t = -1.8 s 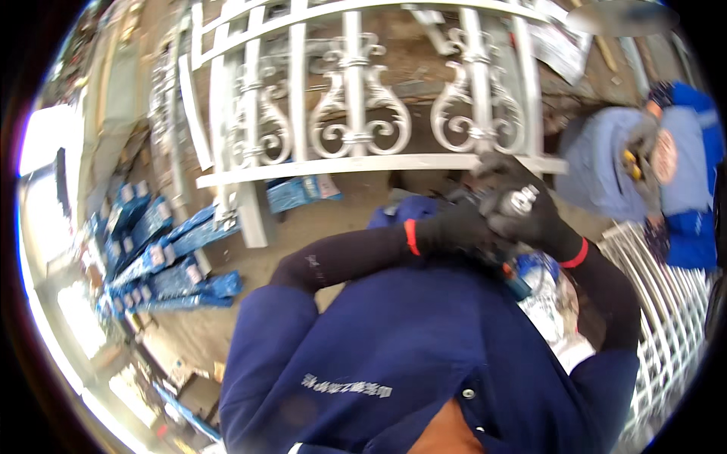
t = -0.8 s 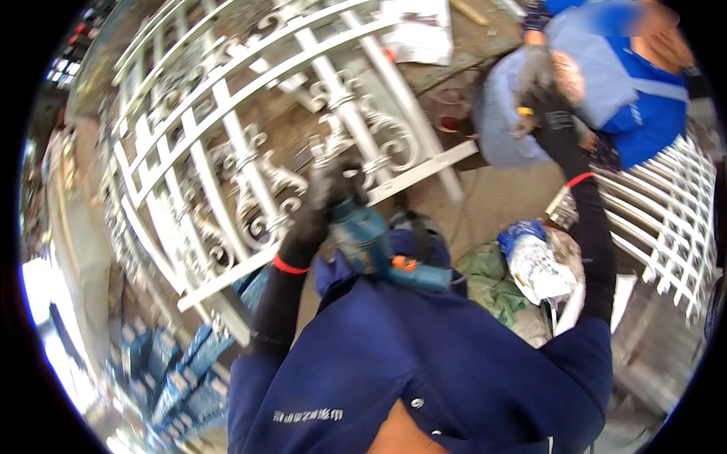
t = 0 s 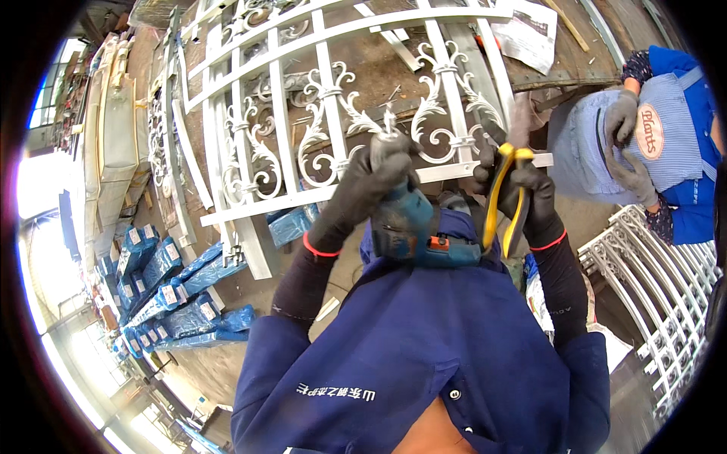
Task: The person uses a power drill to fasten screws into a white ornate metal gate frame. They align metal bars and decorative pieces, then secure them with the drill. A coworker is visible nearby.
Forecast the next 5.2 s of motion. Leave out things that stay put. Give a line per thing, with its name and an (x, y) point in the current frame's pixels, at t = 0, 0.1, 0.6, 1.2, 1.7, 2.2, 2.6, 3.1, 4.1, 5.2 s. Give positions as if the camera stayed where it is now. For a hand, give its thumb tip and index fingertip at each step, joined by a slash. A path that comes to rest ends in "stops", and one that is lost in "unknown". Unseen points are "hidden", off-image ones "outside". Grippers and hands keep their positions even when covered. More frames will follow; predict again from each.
blue power drill: (403, 221) (406, 224) (398, 229) (407, 226) (409, 227) (419, 214) (395, 152) (382, 172) (369, 174) (374, 181)
yellow-handled pliers: (512, 170) (496, 164) (430, 144) (448, 131) (449, 137) (463, 132) (502, 91) (485, 121) (469, 119) (476, 116)
left hand: (402, 153)/(415, 156) (405, 168)/(420, 169) (399, 177)/(417, 173) (422, 167)/(432, 170) (428, 169)/(436, 176) (382, 190)/(432, 187) (368, 221)/(417, 184) (363, 248)/(392, 220) (346, 248)/(373, 222) (362, 252)/(386, 209)
right hand: (514, 178)/(488, 145) (485, 176)/(470, 151) (455, 159)/(418, 123) (459, 145)/(440, 113) (450, 155)/(437, 120) (456, 144)/(451, 115) (480, 106)/(488, 92) (461, 132)/(468, 115) (448, 134)/(455, 113) (459, 128)/(465, 114)

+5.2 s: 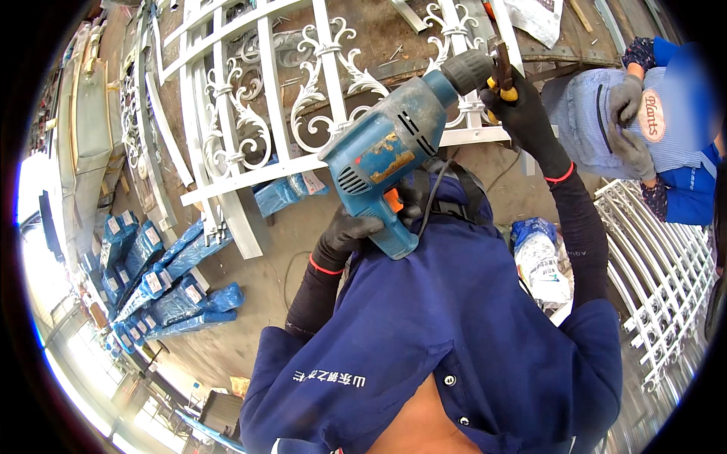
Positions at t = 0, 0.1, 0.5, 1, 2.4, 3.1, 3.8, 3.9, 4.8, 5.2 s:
blue power drill: (387, 145) (387, 146) (392, 159) (409, 161) (373, 172) (372, 169) (382, 190) (384, 189) (385, 183) (379, 180)
yellow-handled pliers: (504, 82) (504, 81) (511, 92) (519, 100) (498, 105) (498, 112) (513, 116) (514, 114) (510, 103) (499, 99)
left hand: (379, 225)/(398, 176) (375, 229)/(399, 178) (338, 251)/(420, 187) (348, 296)/(437, 197) (367, 251)/(396, 198) (342, 243)/(393, 208) (354, 222)/(394, 224) (363, 242)/(400, 220) (356, 247)/(404, 213) (353, 244)/(396, 234)
right hand: (482, 92)/(485, 78) (483, 93)/(486, 79) (487, 104)/(491, 82) (492, 112)/(494, 82) (477, 113)/(478, 87) (478, 118)/(485, 90) (490, 121)/(495, 93) (493, 122)/(496, 92) (484, 113)/(488, 89) (477, 109)/(477, 86)

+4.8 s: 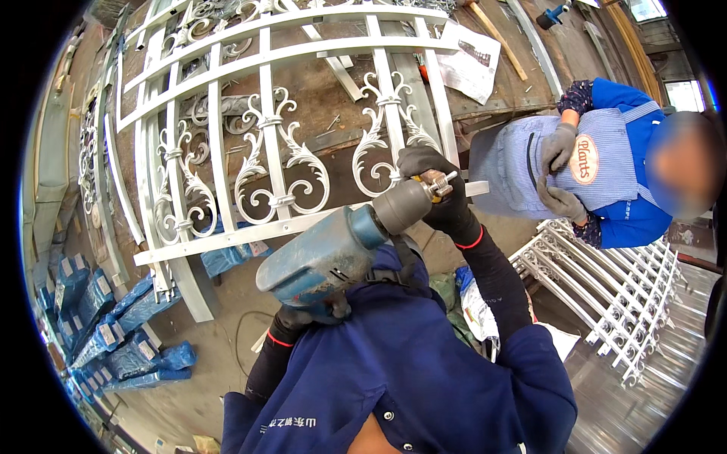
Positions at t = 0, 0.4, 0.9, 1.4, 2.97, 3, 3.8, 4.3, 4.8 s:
blue power drill: (321, 259) (317, 257) (310, 258) (311, 256) (299, 257) (299, 258) (285, 264) (240, 274) (253, 276)
yellow-handled pliers: (434, 182) (424, 179) (411, 173) (407, 171) (381, 163) (381, 163) (355, 163) (367, 137) (321, 174)
left hand: (300, 319)/(341, 285) (297, 316)/(336, 303) (293, 321)/(331, 286) (297, 319)/(327, 283) (290, 318)/(316, 292) (290, 318)/(315, 292) (280, 325)/(303, 301) (257, 328)/(267, 300) (270, 340)/(282, 297)
right hand: (410, 192)/(412, 172) (403, 188)/(403, 169) (393, 188)/(386, 167) (386, 186)/(382, 166) (367, 176)/(358, 157) (367, 176)/(358, 157) (342, 177)/(333, 161) (360, 153)/(350, 127) (323, 195)/(320, 176)

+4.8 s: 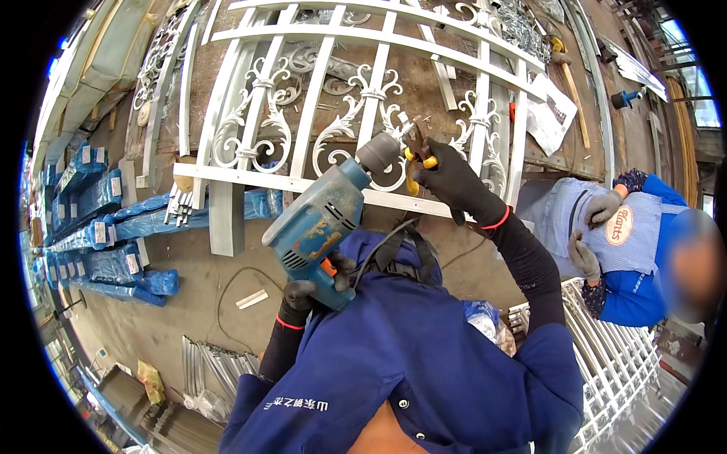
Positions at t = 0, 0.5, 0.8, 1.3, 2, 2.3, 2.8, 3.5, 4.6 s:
blue power drill: (318, 221) (324, 222) (321, 220) (325, 220) (330, 223) (326, 222) (325, 220) (294, 218) (317, 216)
left hand: (309, 289)/(337, 252) (321, 292)/(339, 251) (321, 289)/(340, 249) (322, 290)/(340, 249) (329, 289)/(343, 251) (317, 286)/(341, 265) (313, 282)/(339, 259) (290, 281)/(317, 245) (311, 282)/(336, 243)
right hand: (416, 174)/(416, 157) (416, 177)/(417, 164) (419, 184)/(419, 166) (418, 184)/(420, 166) (411, 172)/(416, 168) (404, 172)/(412, 168) (403, 172)/(411, 167) (411, 187)/(410, 184) (400, 173)/(407, 163)

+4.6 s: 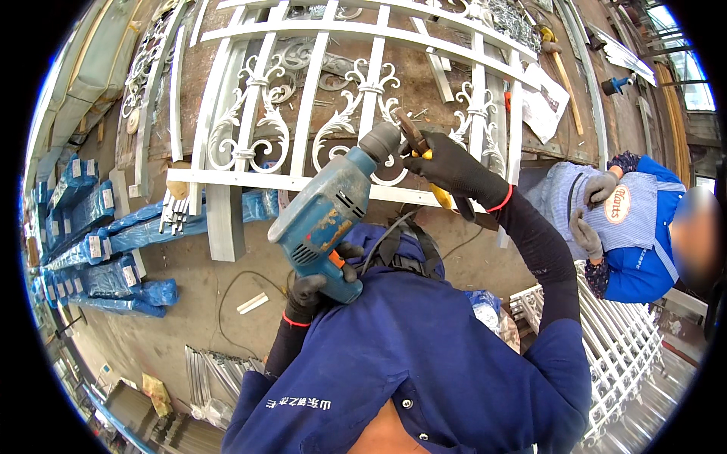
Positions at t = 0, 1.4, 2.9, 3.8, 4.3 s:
blue power drill: (324, 212) (351, 193) (344, 218) (318, 226) (335, 202)
yellow-handled pliers: (420, 150) (530, 176) hidden hidden hidden
left hand: (323, 280)/(344, 240) (343, 260)/(365, 229) (323, 319)/(334, 257) (282, 215)/(316, 199) (306, 192)/(339, 185)
right hand: (405, 165)/(410, 155) (534, 146)/(526, 155) (321, 281)/(365, 253) (330, 309)/(357, 265) (332, 259)/(355, 234)

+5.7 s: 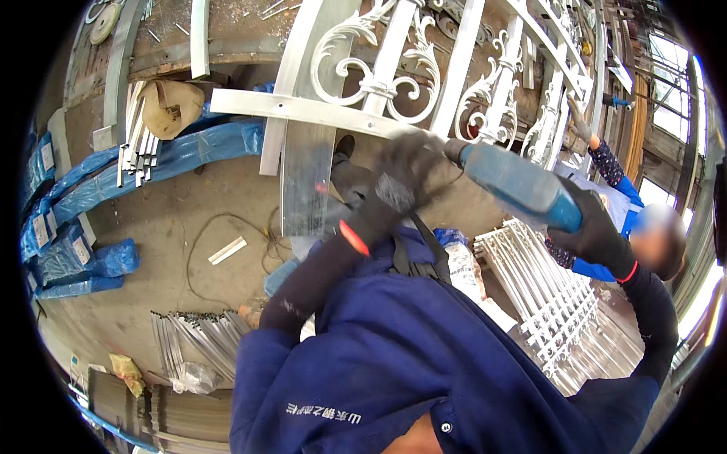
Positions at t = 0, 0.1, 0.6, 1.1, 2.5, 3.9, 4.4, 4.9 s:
blue power drill: (517, 184) (541, 196) (473, 126) (551, 179) (585, 230) (588, 137) hidden hidden
white ornate metal gate frame: (505, 74) (505, 74) (505, 74) (505, 74) (503, 74) (507, 54) (479, 44) (463, 59)
left hand: (444, 186)/(435, 147) (531, 240)/(530, 169) (552, 199)/(551, 171) (590, 273)/(585, 254) (379, 138)/(382, 126) (404, 107)/(402, 104) (407, 137)/(402, 133) (402, 140)/(393, 131)
right hand: (554, 236)/(551, 177) (554, 235)/(550, 178) (550, 225)/(542, 174) (557, 296)/(566, 260) (553, 237)/(558, 227) (451, 8)/outside outside/(446, 5) outside/(442, 5)

